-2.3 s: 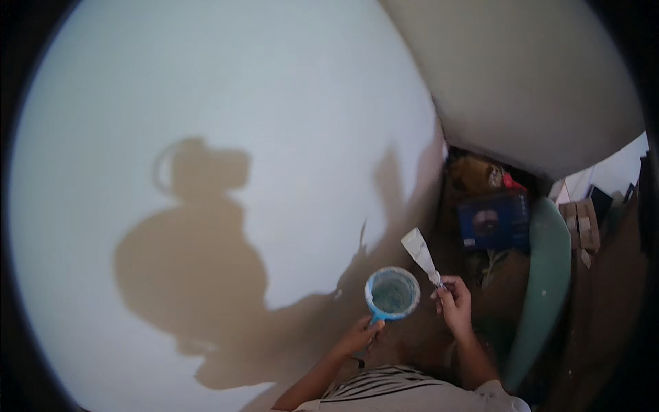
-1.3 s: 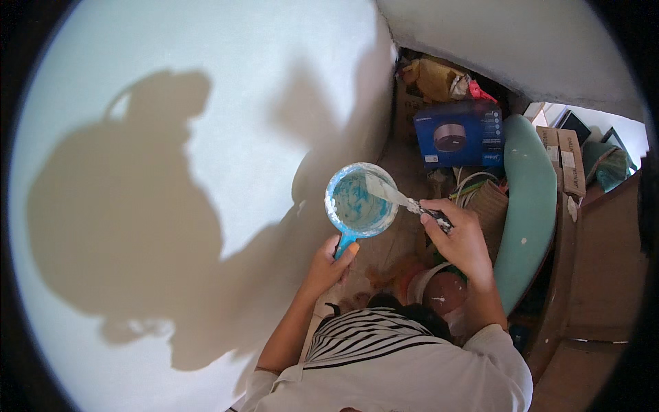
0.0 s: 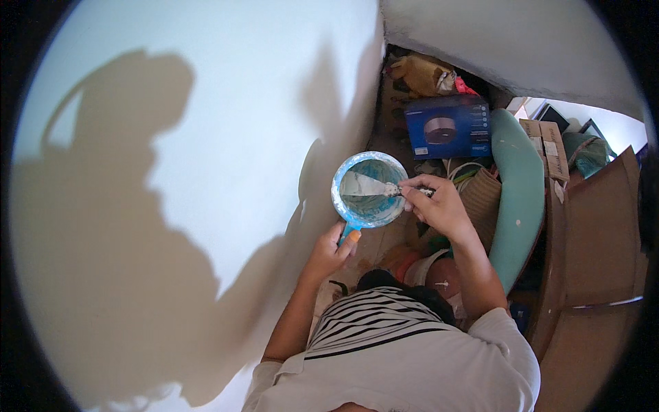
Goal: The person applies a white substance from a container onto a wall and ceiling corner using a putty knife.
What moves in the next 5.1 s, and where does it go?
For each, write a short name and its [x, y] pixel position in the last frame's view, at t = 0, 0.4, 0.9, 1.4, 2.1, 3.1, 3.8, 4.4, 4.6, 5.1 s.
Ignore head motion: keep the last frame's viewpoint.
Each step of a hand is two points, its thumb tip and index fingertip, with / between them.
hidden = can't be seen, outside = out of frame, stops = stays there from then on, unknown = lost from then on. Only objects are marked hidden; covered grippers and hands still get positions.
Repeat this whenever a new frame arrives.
blue plastic dipper with putty: [370, 191] [370, 193] [361, 191] [363, 193] [365, 192] [358, 125] [359, 132] [360, 138] stops
putty knife with black handle: [385, 188] [389, 193] [396, 189] [421, 54] outside outside outside outside outside outside
left hand: [359, 232]/[356, 236] [359, 233]/[355, 238] [356, 228]/[354, 238] [359, 230]/[358, 241] [359, 232]/[359, 240] [355, 160]/[360, 172] [356, 165]/[362, 178] [357, 169]/[363, 182] [357, 171]/[361, 184] [358, 174]/[361, 188]
right hand: [406, 192]/[402, 190] [412, 195]/[405, 193] [432, 196]/[421, 194] [461, 79]/[439, 67] outside outside outside outside outside outside

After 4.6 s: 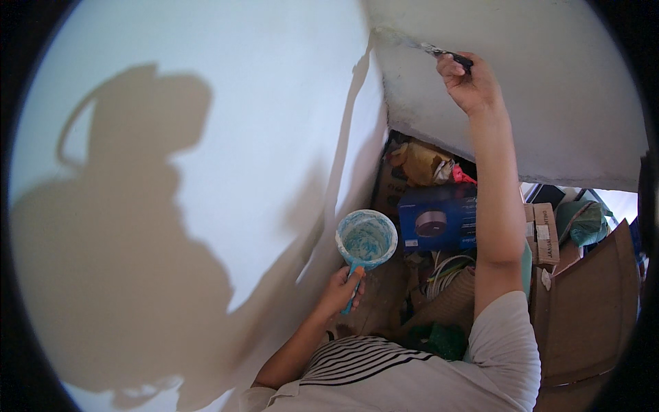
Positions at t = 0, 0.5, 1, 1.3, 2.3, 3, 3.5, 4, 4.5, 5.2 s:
putty knife with black handle: [428, 48] [460, 97] [406, 240] [395, 247] [374, 250] [406, 235] [423, 112] [419, 96] [426, 88] [409, 92]
left hand: [362, 268]/[363, 278] [362, 271]/[363, 281] [358, 274]/[359, 280] [358, 276]/[358, 279] [354, 282]/[351, 284] [356, 277]/[354, 284] [358, 279]/[355, 289] stops
right hand: [458, 55]/[457, 58] [482, 107]/[471, 107] [424, 252]/[422, 237] [405, 259]/[407, 248] [383, 262]/[383, 253] [439, 247]/[428, 240] [445, 121]/[440, 121] [439, 100]/[435, 103] [447, 91]/[444, 94] [426, 98]/[422, 98]

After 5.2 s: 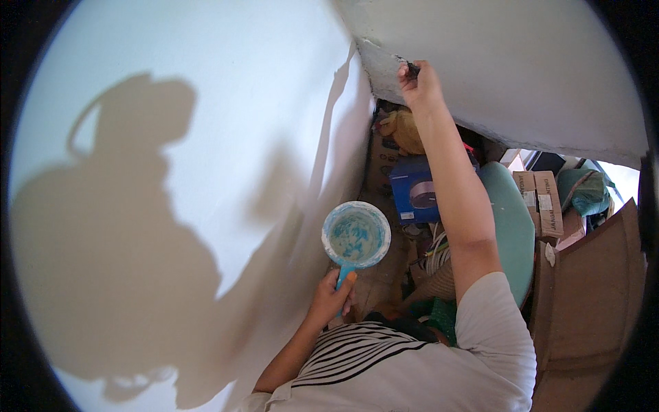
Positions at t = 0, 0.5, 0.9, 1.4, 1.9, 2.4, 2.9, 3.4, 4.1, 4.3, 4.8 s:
putty knife with black handle: [395, 57] [408, 62] [400, 55] [417, 55] [416, 106] [408, 91] [403, 78] [415, 89] [418, 90] [415, 102] [411, 107]
right hand: [416, 63]/[412, 63] [432, 71]/[427, 72] [420, 61]/[417, 62] [443, 68]/[439, 69] [437, 118]/[431, 116] [424, 95]/[421, 96] [420, 74]/[418, 76] [431, 91]/[430, 93] [436, 95]/[435, 97] [434, 107]/[432, 109] [426, 108]/[424, 111]

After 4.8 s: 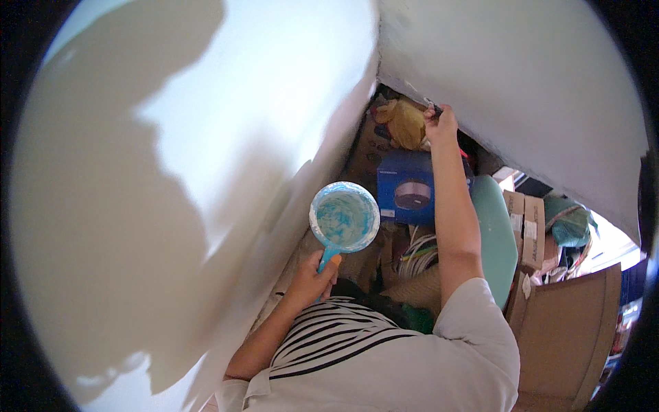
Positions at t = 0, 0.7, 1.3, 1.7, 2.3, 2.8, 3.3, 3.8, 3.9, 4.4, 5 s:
putty knife with black handle: [425, 99] [421, 89] [440, 83] [416, 98] [424, 77] [421, 82] [428, 85] [446, 94] [434, 93] [432, 92] [448, 102]
right hand: [440, 104]/[437, 106] [438, 97]/[435, 98] [462, 92]/[457, 94] [433, 120]/[430, 108] [438, 95]/[439, 80] [437, 103]/[438, 90] [443, 108]/[444, 94] [461, 117]/[462, 102] [449, 115]/[450, 101] [444, 111]/[445, 99] [462, 124]/[465, 111]

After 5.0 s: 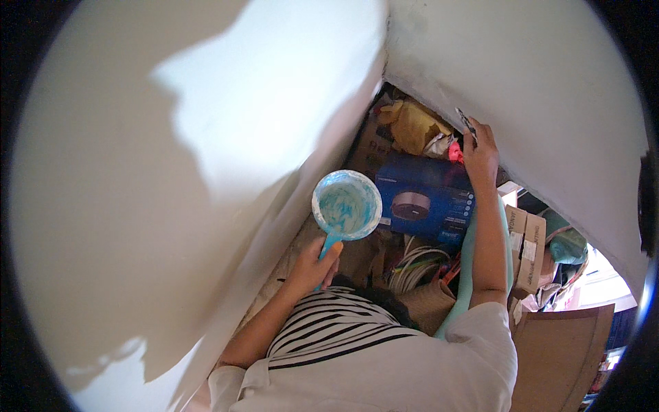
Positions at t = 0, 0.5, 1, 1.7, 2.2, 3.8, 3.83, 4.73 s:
putty knife with black handle: [457, 110] [393, 210] [374, 215] [369, 219] [377, 217] [416, 111] [417, 110] [424, 106]
right hand: [468, 132]/[472, 121] [409, 225]/[412, 216] [385, 235]/[390, 225] [387, 237]/[388, 227] [407, 237]/[401, 232] [421, 121]/[423, 125] [421, 119]/[424, 123] [428, 111]/[429, 114]

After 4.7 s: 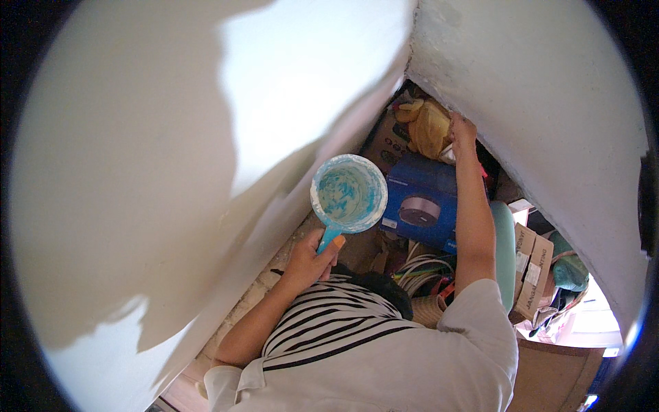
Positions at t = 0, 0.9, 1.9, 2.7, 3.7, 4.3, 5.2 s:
putty knife with black handle: [447, 105] [441, 104] [445, 99] [449, 107] [444, 135] [454, 151] [458, 176]
right hand: [450, 111]/[451, 115] [444, 113]/[445, 118] [450, 101]/[451, 105] [452, 112]/[455, 116] [448, 147]/[446, 148] [456, 160]/[455, 161] [459, 188]/[457, 189]

